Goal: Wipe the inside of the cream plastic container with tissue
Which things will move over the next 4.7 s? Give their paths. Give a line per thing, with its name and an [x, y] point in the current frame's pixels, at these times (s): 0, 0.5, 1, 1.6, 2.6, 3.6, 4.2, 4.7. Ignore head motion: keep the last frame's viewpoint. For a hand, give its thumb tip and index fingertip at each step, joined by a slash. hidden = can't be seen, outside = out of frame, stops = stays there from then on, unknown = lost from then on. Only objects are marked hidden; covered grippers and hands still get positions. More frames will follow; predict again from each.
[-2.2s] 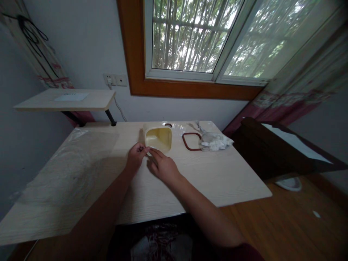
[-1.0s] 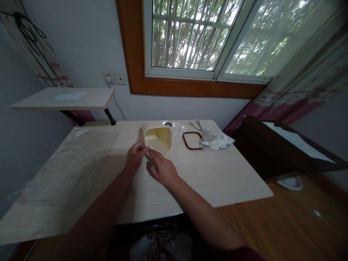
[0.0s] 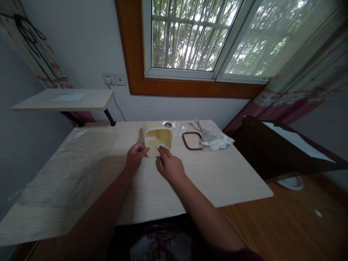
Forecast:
folded white tissue: [159, 147] [152, 150] [158, 147] [152, 149] [160, 145] [147, 150] [160, 144] [147, 148]
right hand: [161, 160]/[159, 148] [156, 163]/[151, 151] [161, 161]/[158, 148] [157, 164]/[151, 152] [164, 161]/[160, 150] [155, 156]/[149, 152] [163, 152]/[160, 152] [151, 150]/[152, 151]

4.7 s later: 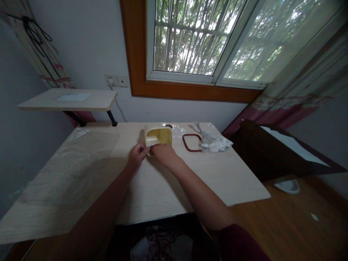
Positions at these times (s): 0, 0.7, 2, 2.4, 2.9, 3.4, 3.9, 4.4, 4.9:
folded white tissue: [150, 149] [152, 139] hidden [152, 142] [153, 149] [161, 147] [151, 149] [153, 151] [161, 147]
right hand: [153, 151]/[154, 152] [150, 148]/[151, 146] [152, 146]/[155, 145] [149, 149]/[150, 150] [160, 159]/[155, 155] [168, 160]/[161, 151] [160, 163]/[151, 152] [158, 158]/[155, 154] [167, 147]/[165, 146]

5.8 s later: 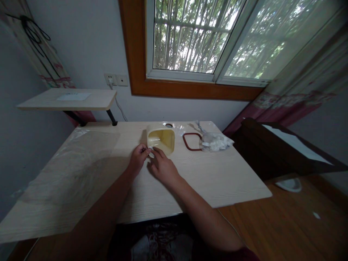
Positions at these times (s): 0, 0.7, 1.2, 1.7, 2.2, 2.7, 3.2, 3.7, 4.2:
folded white tissue: [152, 150] [151, 151] [162, 146] [153, 150] [161, 147] [159, 148] [156, 146] [154, 142] [156, 141]
right hand: [153, 164]/[150, 150] [154, 165]/[151, 150] [165, 159]/[163, 149] [156, 165]/[154, 151] [164, 161]/[161, 149] [161, 159]/[159, 151] [161, 156]/[158, 154] [155, 150]/[155, 148] [153, 150]/[156, 148]

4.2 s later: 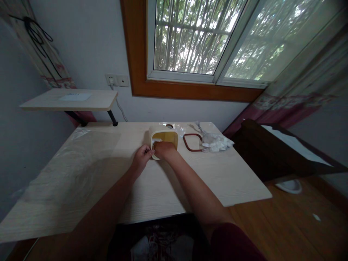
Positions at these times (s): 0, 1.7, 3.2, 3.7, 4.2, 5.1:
folded white tissue: [156, 141] [156, 143] [153, 146] [159, 146] [150, 147] [150, 147]
right hand: [154, 150]/[156, 148] [154, 153]/[155, 151] [159, 159]/[154, 148] [165, 160]/[161, 148] [156, 163]/[151, 150] [156, 163]/[151, 149]

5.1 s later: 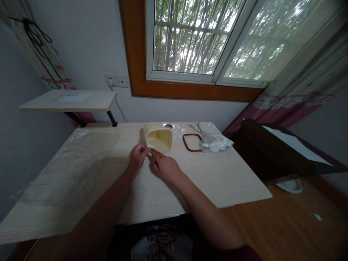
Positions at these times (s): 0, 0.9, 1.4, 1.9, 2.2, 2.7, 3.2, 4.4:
folded white tissue: [150, 148] [151, 152] [166, 144] [162, 146] [162, 146] [162, 135] [162, 135] [158, 147]
left hand: [150, 148]/[146, 151] [150, 148]/[146, 151] [149, 147]/[144, 151] [149, 146]/[145, 150] [150, 146]/[148, 150] [147, 145]/[148, 149] [143, 144]/[141, 145] [149, 145]/[147, 149]
right hand: [155, 164]/[150, 150] [155, 157]/[150, 153] [173, 144]/[169, 145] [169, 146]/[165, 146] [168, 145]/[164, 145] [169, 136]/[166, 134] [169, 137]/[166, 136] [159, 159]/[159, 149]

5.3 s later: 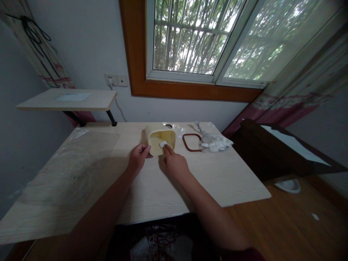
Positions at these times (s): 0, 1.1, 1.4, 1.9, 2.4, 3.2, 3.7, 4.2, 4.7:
folded white tissue: [163, 144] [156, 146] [153, 147] [158, 145] [158, 145] [158, 145] [153, 147] [161, 144] [153, 147]
right hand: [166, 159]/[164, 147] [161, 161]/[157, 149] [159, 161]/[155, 149] [164, 160]/[159, 147] [165, 160]/[160, 147] [164, 160]/[159, 148] [159, 163]/[155, 149] [167, 157]/[163, 147] [159, 157]/[154, 151]

